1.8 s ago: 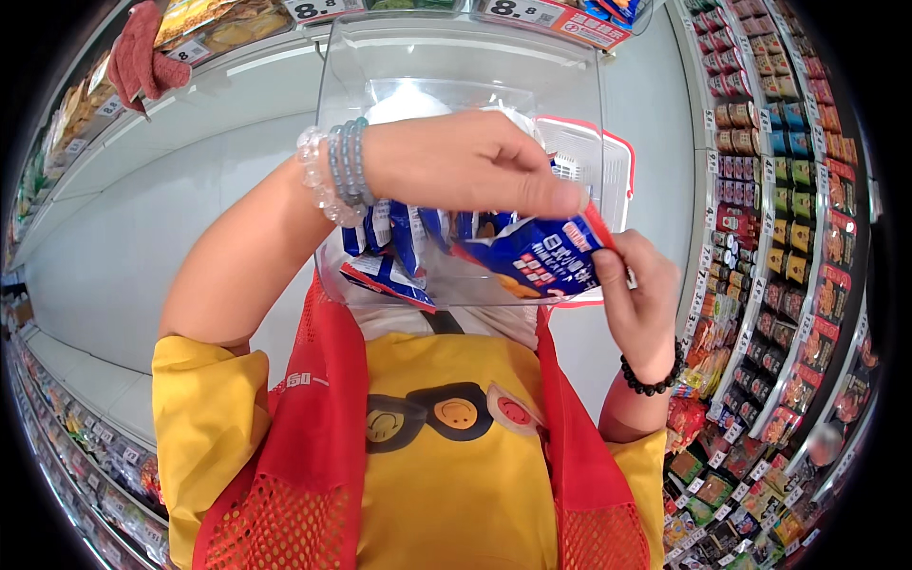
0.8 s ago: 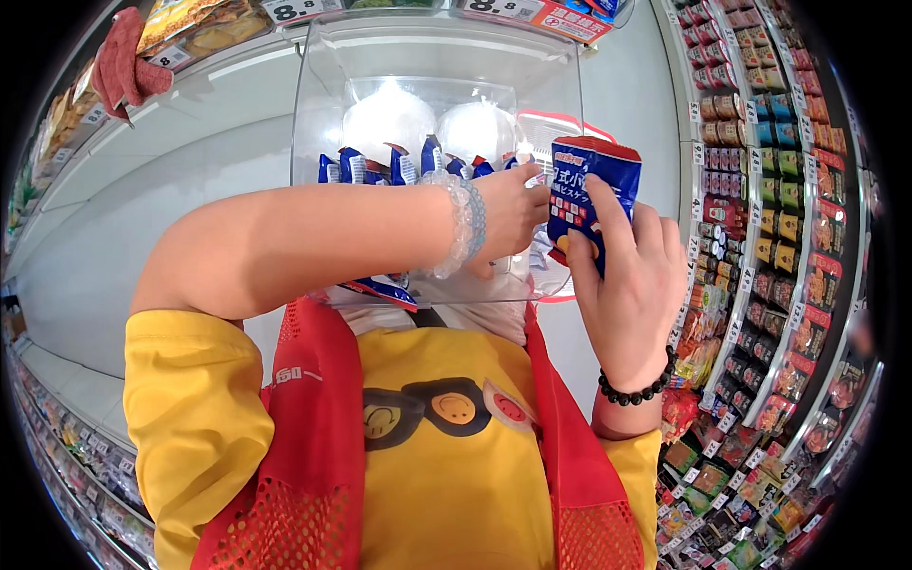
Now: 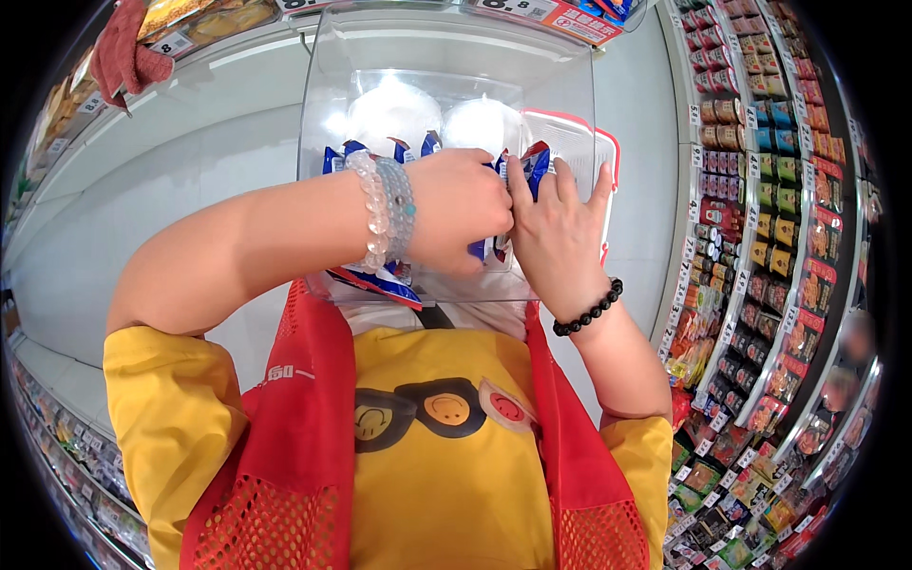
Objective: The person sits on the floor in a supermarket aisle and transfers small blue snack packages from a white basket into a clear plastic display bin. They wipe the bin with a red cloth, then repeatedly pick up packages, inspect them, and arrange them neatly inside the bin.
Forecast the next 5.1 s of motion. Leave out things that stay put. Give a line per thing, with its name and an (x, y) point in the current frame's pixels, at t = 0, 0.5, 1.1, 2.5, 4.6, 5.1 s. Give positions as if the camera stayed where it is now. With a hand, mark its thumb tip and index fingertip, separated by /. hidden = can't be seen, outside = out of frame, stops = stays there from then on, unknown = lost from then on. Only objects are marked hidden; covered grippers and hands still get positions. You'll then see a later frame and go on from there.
blue biscuit packet: (536, 178) (533, 197) (536, 203) (540, 196) stops
blue biscuit packet: hidden hidden hidden hidden (552, 181) (505, 244)
blue biscuit packet: hidden hidden hidden hidden (516, 99) (514, 173)
left hand: (465, 255)/(479, 223) (488, 201)/(504, 171) (524, 171)/(521, 153) (337, 104)/(345, 18) (548, 178)/(527, 113) (520, 236)/(504, 169)
right hand: (525, 215)/(523, 164) (535, 232)/(535, 185) (518, 255)/(531, 187) (590, 223)/(584, 218) (591, 263)/(649, 184) (564, 246)/(581, 184)

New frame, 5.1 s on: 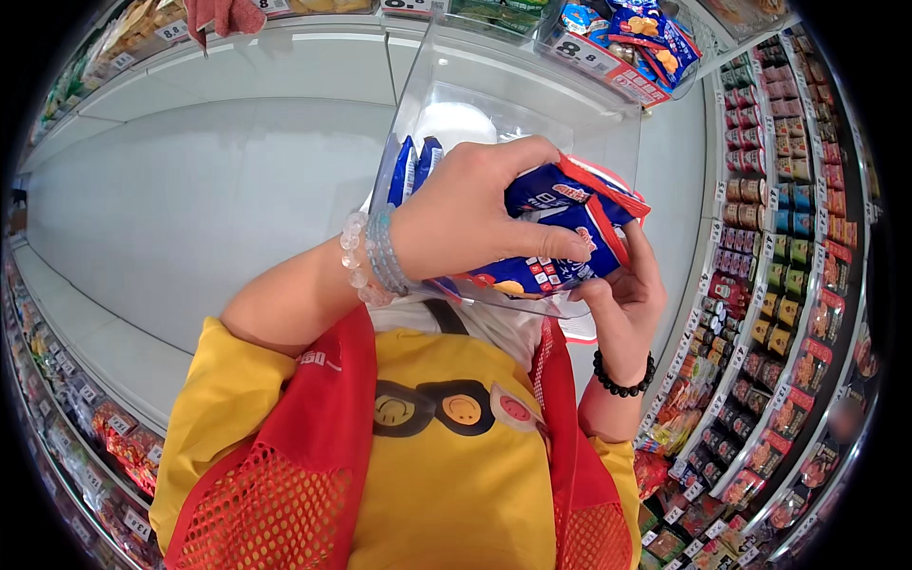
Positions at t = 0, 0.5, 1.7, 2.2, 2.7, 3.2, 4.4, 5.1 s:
clear plastic display bin: (510, 164) (510, 164) (510, 164) (510, 164) (510, 164) (510, 164) (451, 164) (443, 160)
blue biscuit packet: (549, 254) (506, 289) (506, 297) (504, 298) (495, 288) (475, 303) stops
blue biscuit packet: (570, 192) (413, 105) (571, 298) (545, 302) (520, 296) (525, 290) (529, 318) (529, 318)
blue biscuit packet: hidden hidden hidden hidden hidden hidden (551, 290) (551, 268)
left hand: (565, 247)/(561, 189) (410, 66)/(437, 54) (450, 297)/(462, 293) (449, 302)/(459, 296) (441, 299)/(446, 294) (454, 273)/(458, 260) (393, 98)/(366, 42) (389, 85)/(350, 29)
right hand: (597, 268)/(618, 219) (542, 312)/(544, 298) (572, 320)/(585, 294) (575, 321)/(570, 294) (543, 310)/(538, 289) (543, 314)/(547, 298) (534, 292)/(536, 280) (563, 261)/(564, 264)

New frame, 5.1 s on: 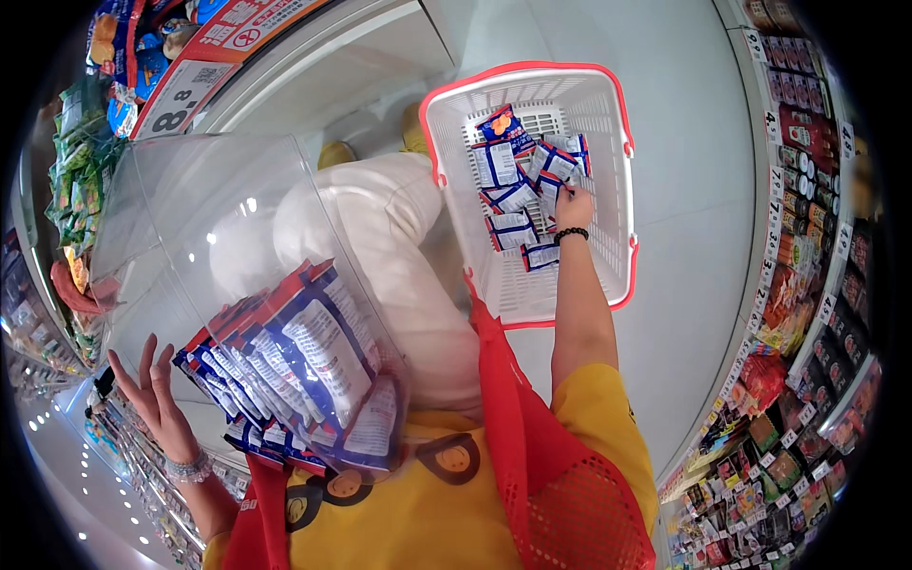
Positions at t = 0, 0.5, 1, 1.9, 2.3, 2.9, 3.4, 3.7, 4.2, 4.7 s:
clear plastic display bin: (249, 299) (248, 311) (255, 315) (236, 390) (236, 390) (236, 390) (236, 390) (236, 390) (236, 390) (271, 338)
blue biscuit packet: (553, 165) (546, 174) (545, 176) (211, 489) (218, 408) (170, 419) (200, 408) (190, 429) (171, 393) (194, 244)
blue biscuit packet: (551, 199) (559, 204) (549, 199) (292, 503) (185, 541) (189, 472) (241, 543) (195, 481) (172, 467) (222, 296)
left hand: (148, 370)/(115, 349) (160, 371)/(127, 346) (169, 362)/(149, 333) (179, 507)/(164, 429) (169, 415)/(191, 370) (199, 494)/(159, 388) (140, 392)/(165, 363) (154, 458)/(160, 395) (196, 457)/(140, 363) (212, 376)/(177, 324)
right hand: (561, 185)/(568, 184) (563, 163)/(563, 164) (564, 171)/(566, 171) (344, 506)/(338, 511) (267, 531)/(242, 548) (222, 487)/(168, 423) (209, 537)/(207, 539) (164, 439)/(146, 443) (179, 443)/(146, 371) (205, 292)/(212, 219)

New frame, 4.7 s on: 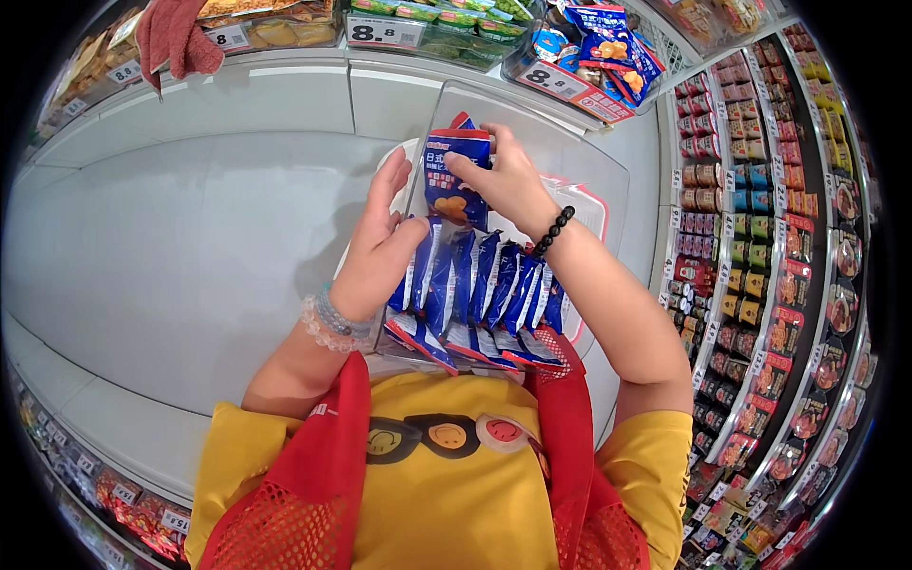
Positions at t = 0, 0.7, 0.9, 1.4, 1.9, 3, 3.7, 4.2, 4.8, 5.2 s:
clear plastic display bin: (499, 228) (504, 235) (500, 237) (493, 242) (459, 231) (431, 227) (437, 217) (447, 217) (507, 217) (507, 217)
blue biscuit packet: (463, 128) (465, 162) (455, 158) (446, 166) (460, 156) stops
blue biscuit packet: (456, 177) (448, 169) (435, 164) (425, 161) (436, 144) stops
blue biscuit packet: (522, 304) (522, 304) (522, 304) (522, 304) (522, 304) (486, 319) (466, 296) (547, 270) (677, 303) (629, 242)
blue biscuit packet: (501, 283) (501, 283) (501, 283) (501, 283) (501, 283) (501, 283) (478, 280) (555, 260) (693, 343) (688, 304)
left hand: (418, 222)/(402, 153) (425, 227)/(421, 159) (419, 224)/(416, 158) (411, 223)/(406, 159) (376, 206)/(363, 138) (386, 156)/(352, 120) (396, 157)/(353, 124) (398, 154)/(351, 105) (470, 205)/(483, 166) (596, 215)/(603, 212)
right hand: (457, 161)/(485, 132) (434, 172)/(454, 148) (423, 171)/(458, 151) (429, 167)/(460, 153) (708, 222)/(681, 191) (500, 320)/(505, 325) (482, 291)/(477, 296) (553, 290)/(556, 283) (660, 333)/(681, 348) (677, 308)/(676, 314)

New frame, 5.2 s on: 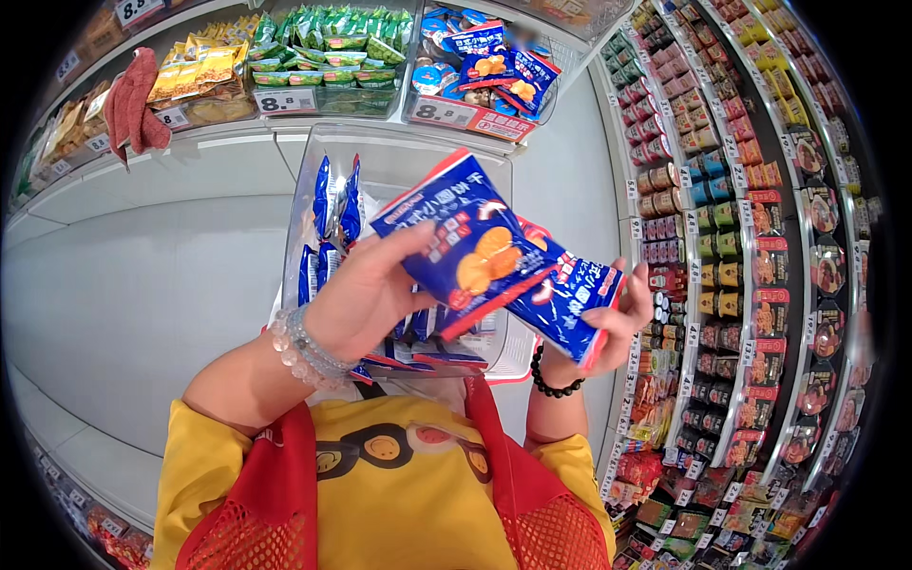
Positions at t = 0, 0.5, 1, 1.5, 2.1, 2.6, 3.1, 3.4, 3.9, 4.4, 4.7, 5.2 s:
clear plastic display bin: (402, 249) (402, 249) (402, 249) (401, 248) (406, 247) (393, 257) (385, 244) (386, 249) (376, 245) (368, 244) (369, 246) (377, 246)
blue biscuit packet: (467, 242) (482, 298) (445, 228) (409, 174) (385, 205) (362, 215) stops
blue biscuit packet: (567, 296) (516, 229) (409, 168) (426, 175) (404, 201) (388, 205) stops
blue biscuit packet: (488, 313) (488, 313) (488, 313) (488, 313) (488, 313) (488, 313) (488, 313) (488, 313) (488, 313) (478, 328) (461, 287) (456, 282)
blue biscuit packet: (501, 277) (501, 277) (501, 277) (501, 277) (501, 277) (501, 277) (501, 277) (501, 277) (495, 281) (479, 303) (468, 280) (456, 274)
left hand: (431, 223)/(460, 222) (456, 286)/(483, 273) (413, 253)/(412, 205) (318, 249)/(308, 186) (313, 252)/(312, 187) (296, 251)/(293, 184) (269, 231)/(259, 179) (268, 213)/(256, 177) (257, 208)/(240, 172) (251, 211)/(230, 174) (252, 210)/(229, 174) (260, 206)/(235, 173)
right hand: (577, 307)/(578, 314) (523, 229)/(507, 237) (456, 242)/(469, 193) (433, 187)/(443, 162) (381, 190)/(424, 174) (393, 177)/(432, 144) (523, 284)/(523, 282) (495, 296)/(502, 284) (489, 304)/(497, 279) (485, 317)/(486, 318) (467, 300)/(468, 301) (444, 289)/(446, 295)

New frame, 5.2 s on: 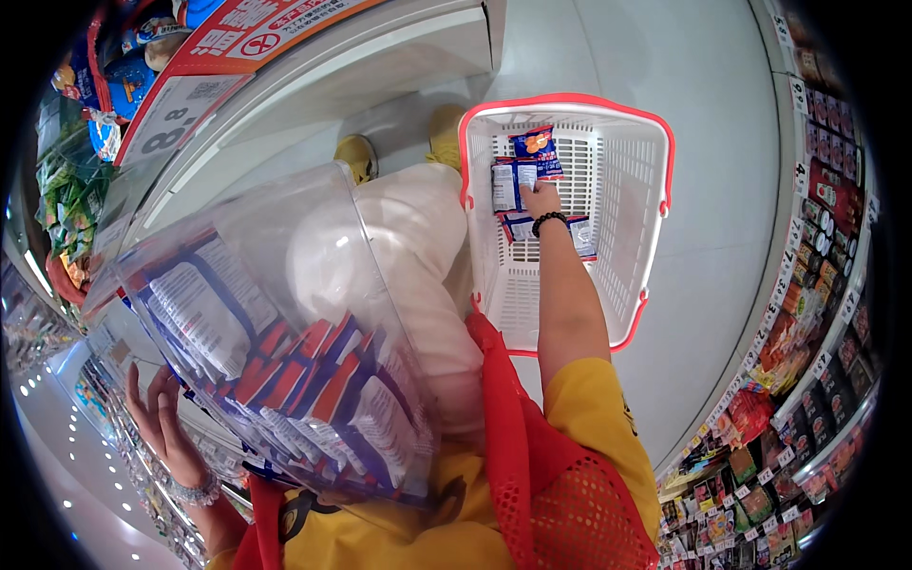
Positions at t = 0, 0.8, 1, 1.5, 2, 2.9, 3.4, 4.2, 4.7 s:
clear plastic display bin: (278, 335) (322, 325) (320, 345) (283, 378) (275, 384) (284, 391) (291, 384) (277, 408) (277, 408)
blue biscuit packet: (530, 182) outside outside (176, 465) (185, 437) (185, 437) (185, 437) hidden hidden
blue biscuit packet: (524, 175) (347, 451) outside (185, 466) (218, 410) (258, 352) (248, 354) (179, 526) (245, 495)
left hand: (157, 397)/(133, 366) (211, 395)/(180, 361) (214, 396)/(182, 362) (218, 405)/(180, 369) (218, 404)/(179, 370) (223, 403)/(183, 362) (219, 401)/(183, 362) (227, 473)/(185, 406) (238, 362)/(241, 359)
right hand: (520, 187)/(526, 191) (519, 518)/(536, 550) (392, 567)/(378, 549) (307, 440)/(288, 422) (301, 367)/(284, 352) (307, 289)/(336, 255) (258, 257)/(308, 257) (191, 511)/(180, 414) (284, 541)/outside

